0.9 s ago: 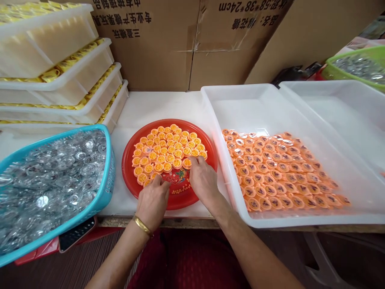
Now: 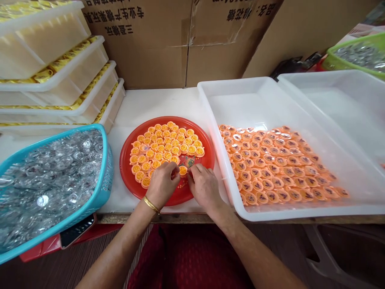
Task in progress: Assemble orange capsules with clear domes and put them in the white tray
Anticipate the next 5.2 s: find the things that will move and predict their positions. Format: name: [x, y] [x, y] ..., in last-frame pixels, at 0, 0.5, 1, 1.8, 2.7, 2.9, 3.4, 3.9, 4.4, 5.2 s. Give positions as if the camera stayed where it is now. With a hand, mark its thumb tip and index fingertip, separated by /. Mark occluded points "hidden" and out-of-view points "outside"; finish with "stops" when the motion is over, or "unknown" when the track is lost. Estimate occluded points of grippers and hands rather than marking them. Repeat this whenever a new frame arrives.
orange capsule with yellow beads: [183, 170] [182, 173] [188, 169] [191, 172] [191, 167] [190, 166] [190, 165] [188, 168] [187, 167] [189, 165]
left hand: [176, 174]/[179, 175] [180, 167]/[181, 167] [156, 176]/[159, 175] [168, 184]/[169, 185] [187, 180]/[186, 181] [191, 174]/[185, 169] [183, 176]/[183, 176] [186, 166]/[186, 163] [187, 166]/[184, 163] [190, 172]/[189, 160]
right hand: [191, 173]/[190, 175] [186, 175]/[187, 176] [194, 173]/[194, 173] [196, 174]/[197, 176] [196, 170]/[197, 170] [194, 170]/[194, 169] [195, 169]/[195, 168] [193, 171]/[193, 169] [197, 170]/[193, 162] [195, 168]/[194, 167]

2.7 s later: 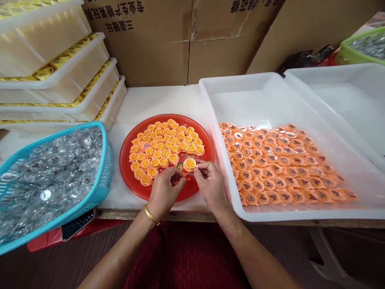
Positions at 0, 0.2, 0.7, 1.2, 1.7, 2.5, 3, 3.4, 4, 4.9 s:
left hand: [185, 177]/[184, 178] [189, 171]/[183, 166] [181, 174]/[181, 174] [184, 164]/[185, 160] [185, 164]/[183, 161] [187, 169]/[187, 158] [182, 165]/[184, 165] [167, 164]/[171, 165] [171, 178]/[172, 180] [177, 164]/[177, 158]
right hand: [194, 167]/[195, 168] [192, 168]/[192, 167] [193, 167]/[193, 165] [191, 168]/[191, 167] [196, 168]/[192, 160] [193, 166]/[192, 165] [193, 167]/[192, 166] [194, 166]/[194, 165] stops

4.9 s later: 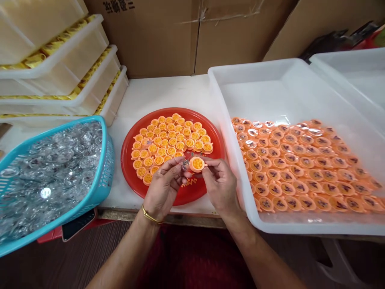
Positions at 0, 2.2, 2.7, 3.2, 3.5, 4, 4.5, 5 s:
orange capsule with yellow beads: [197, 164] hidden hidden [219, 172] [207, 174] [208, 177] [203, 178] [205, 177]
clear plastic dome: [185, 165] hidden hidden hidden [204, 179] [210, 178] [204, 176] [205, 175]

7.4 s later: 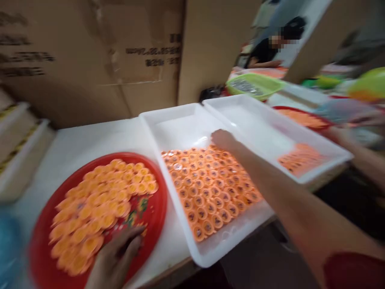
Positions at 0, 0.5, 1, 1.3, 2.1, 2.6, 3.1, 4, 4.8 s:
orange capsule with yellow beads: hidden [112, 216] [112, 216] [114, 213] [115, 234] [110, 231] [108, 234] [110, 232] [114, 227]
clear plastic dome: hidden hidden hidden [76, 209] [96, 246] [99, 241] [103, 240] [104, 245] [111, 235]
left hand: [144, 240]/[146, 234] [57, 253]/[70, 239] [80, 207]/[81, 206] [75, 206]/[82, 206] [94, 246]/[102, 235] [95, 245]/[101, 233] [102, 244]/[102, 237] [105, 250]/[103, 258] [111, 240]/[110, 245]

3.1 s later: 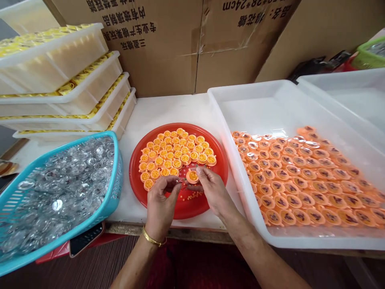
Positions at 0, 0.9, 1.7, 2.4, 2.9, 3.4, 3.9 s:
orange capsule with yellow beads: [192, 177] [193, 176] [196, 174] [196, 177] [198, 175] [200, 171] [199, 170]
clear plastic dome: [181, 181] [184, 184] [188, 180] [187, 182] [191, 184] [197, 173] [197, 171]
left hand: [181, 183]/[179, 179] [185, 188]/[183, 192] [189, 183]/[187, 186] [187, 185]/[184, 186] [194, 184]/[193, 192] [202, 175]/[199, 182] [200, 174]/[195, 177]
right hand: [195, 167]/[192, 173] [196, 169]/[194, 172] [193, 172]/[194, 171] [196, 171]/[196, 172] [209, 166]/[197, 169] [204, 168]/[198, 171] [201, 171]/[200, 169]

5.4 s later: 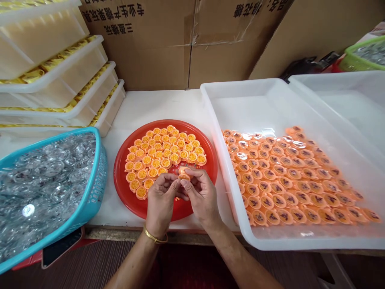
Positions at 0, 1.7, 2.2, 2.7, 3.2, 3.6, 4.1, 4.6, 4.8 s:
orange capsule with yellow beads: [184, 173] hidden hidden [287, 134] stops
clear plastic dome: [183, 174] hidden hidden [287, 133] stops
orange capsule with yellow beads: [162, 171] [162, 171] [162, 171] [162, 171] [162, 171] [166, 175] [180, 189] [185, 185] [188, 182]
right hand: [183, 179]/[185, 173] [275, 122]/[277, 121] unknown

